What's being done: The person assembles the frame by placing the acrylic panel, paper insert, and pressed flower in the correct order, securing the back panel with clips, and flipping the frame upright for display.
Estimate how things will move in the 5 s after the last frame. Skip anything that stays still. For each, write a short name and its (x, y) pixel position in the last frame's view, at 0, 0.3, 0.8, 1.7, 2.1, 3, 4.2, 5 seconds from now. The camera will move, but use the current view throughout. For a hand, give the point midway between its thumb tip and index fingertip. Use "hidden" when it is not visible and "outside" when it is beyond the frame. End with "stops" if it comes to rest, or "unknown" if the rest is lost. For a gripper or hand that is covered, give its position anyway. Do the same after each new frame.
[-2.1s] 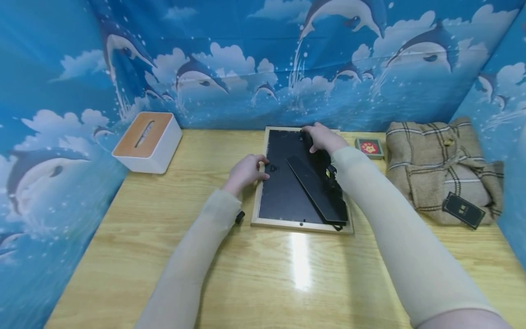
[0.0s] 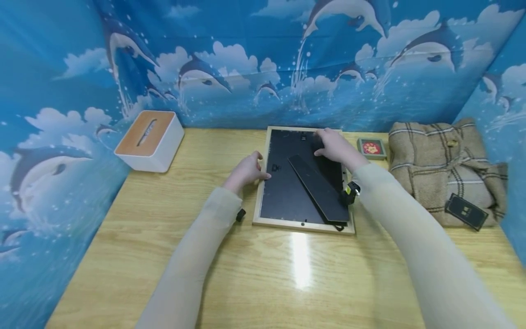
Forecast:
wooden picture frame with fold-out stand: (304, 177) (304, 177) (304, 177) (303, 176) (305, 172) (310, 157) (318, 137) (317, 136)
left hand: (266, 167) (265, 167) (264, 169) (263, 172) (262, 170) (262, 159) (265, 137) (262, 134)
right hand: (314, 144) (339, 153) (347, 177) (344, 177) (347, 174) (355, 161) (364, 158) (362, 161)

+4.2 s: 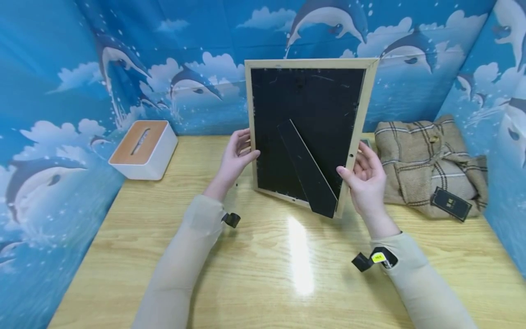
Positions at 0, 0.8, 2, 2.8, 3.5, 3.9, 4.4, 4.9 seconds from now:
wooden picture frame with fold-out stand: (304, 137) (303, 136) (298, 137) (298, 137) (294, 137) (290, 141) stops
left hand: (255, 140) (252, 137) (285, 145) (282, 149) (275, 149) (273, 150) (272, 153) (277, 184)
right hand: (348, 155) (346, 158) (339, 168) (336, 168) (322, 176) (317, 179) (318, 184) (322, 173)

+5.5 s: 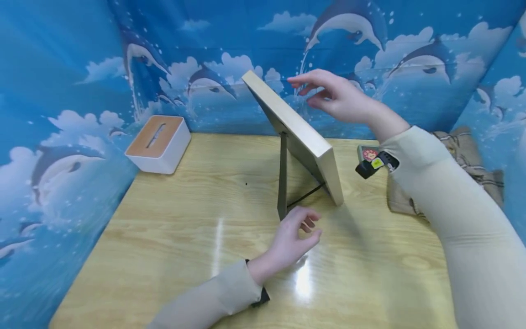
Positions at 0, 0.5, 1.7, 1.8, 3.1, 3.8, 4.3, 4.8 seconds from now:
left hand: (320, 224) (331, 215) (326, 179) (326, 179) (291, 199) (286, 206) (277, 199) (262, 185)
right hand: (300, 91) (268, 87) (263, 91) (263, 91) (281, 89) (280, 90) (281, 85) (285, 75)

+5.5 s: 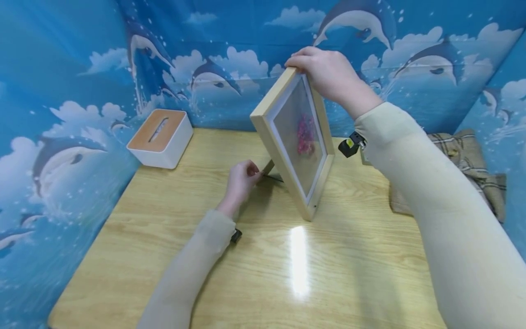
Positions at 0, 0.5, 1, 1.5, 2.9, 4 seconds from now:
left hand: (259, 174) (289, 185) (287, 180) (265, 176) (243, 153) (247, 157)
right hand: (294, 64) (294, 65) (299, 65) (316, 70) (323, 77) (330, 76)

